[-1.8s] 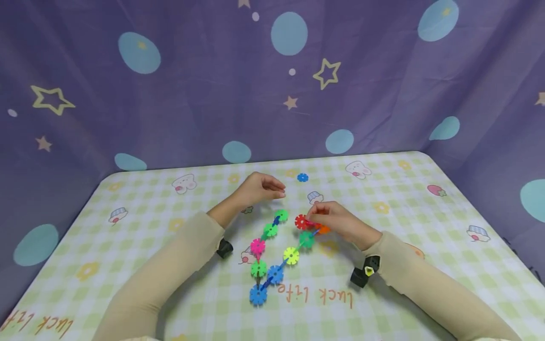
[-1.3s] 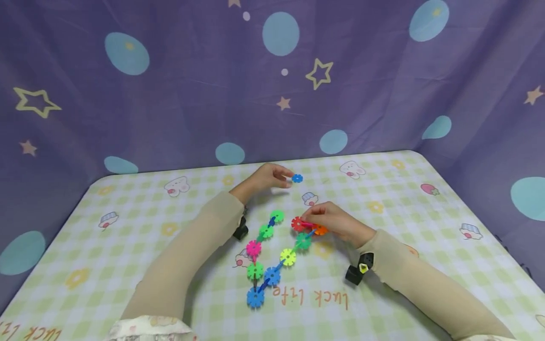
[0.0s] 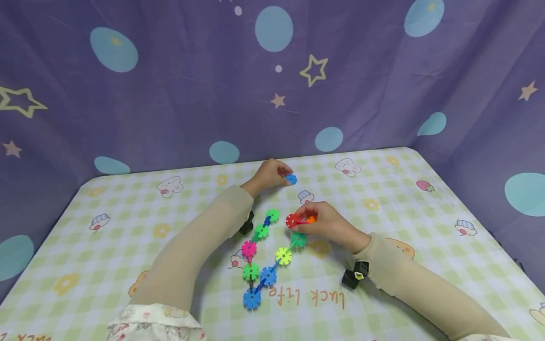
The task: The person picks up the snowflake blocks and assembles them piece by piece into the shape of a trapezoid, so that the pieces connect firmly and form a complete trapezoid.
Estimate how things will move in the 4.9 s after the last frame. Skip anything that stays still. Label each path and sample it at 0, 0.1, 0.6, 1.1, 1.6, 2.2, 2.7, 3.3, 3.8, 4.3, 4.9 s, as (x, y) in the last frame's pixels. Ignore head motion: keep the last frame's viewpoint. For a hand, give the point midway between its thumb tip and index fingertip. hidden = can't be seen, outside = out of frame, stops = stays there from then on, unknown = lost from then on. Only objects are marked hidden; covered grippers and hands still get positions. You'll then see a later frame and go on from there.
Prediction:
blue snowflake block: (291, 179) (291, 180) (288, 181) (275, 198) (276, 218) (278, 220) (282, 219) (283, 217) (285, 220) stops
left hand: (286, 179) (286, 179) (282, 180) (269, 195) (268, 217) (271, 222) (274, 223) (275, 220) (265, 201) (273, 209) (279, 209)

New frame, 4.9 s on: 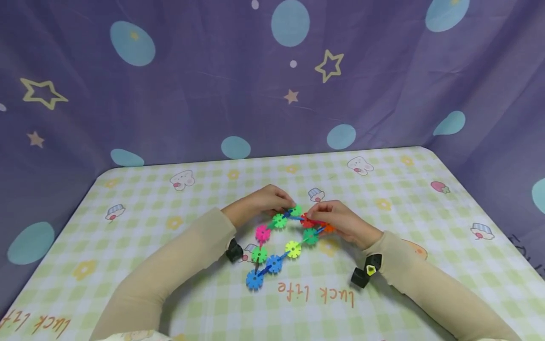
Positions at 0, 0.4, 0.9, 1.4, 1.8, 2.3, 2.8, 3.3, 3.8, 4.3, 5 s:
multicolored snowflake block assembly: (293, 249) (294, 247) (296, 254) (301, 256) (302, 256) (302, 256) (302, 259) (303, 258) (305, 258) (305, 259) (299, 259)
left hand: (289, 206) (282, 205) (273, 210) (274, 216) (276, 215) (277, 214) (276, 217) (277, 217) (278, 216) (278, 218) (285, 214)

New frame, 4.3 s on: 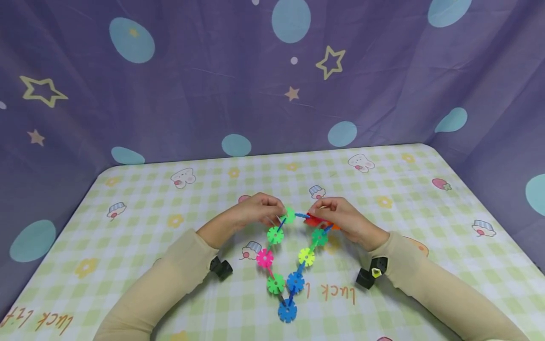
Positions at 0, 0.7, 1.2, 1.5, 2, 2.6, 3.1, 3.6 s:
multicolored snowflake block assembly: (307, 257) (300, 257) (298, 257) (296, 256) (298, 255) (294, 253) (293, 229) (292, 221)
blue snowflake block: (301, 216) (306, 215) (306, 217) (306, 218) (308, 216) (308, 216) (317, 200) (319, 196)
left hand: (279, 215) (286, 212) (290, 215) (291, 214) (294, 212) (288, 204) (250, 208) (250, 213)
right hand: (303, 214) (300, 218) (300, 218) (300, 218) (301, 217) (302, 216) (311, 203) (313, 198)

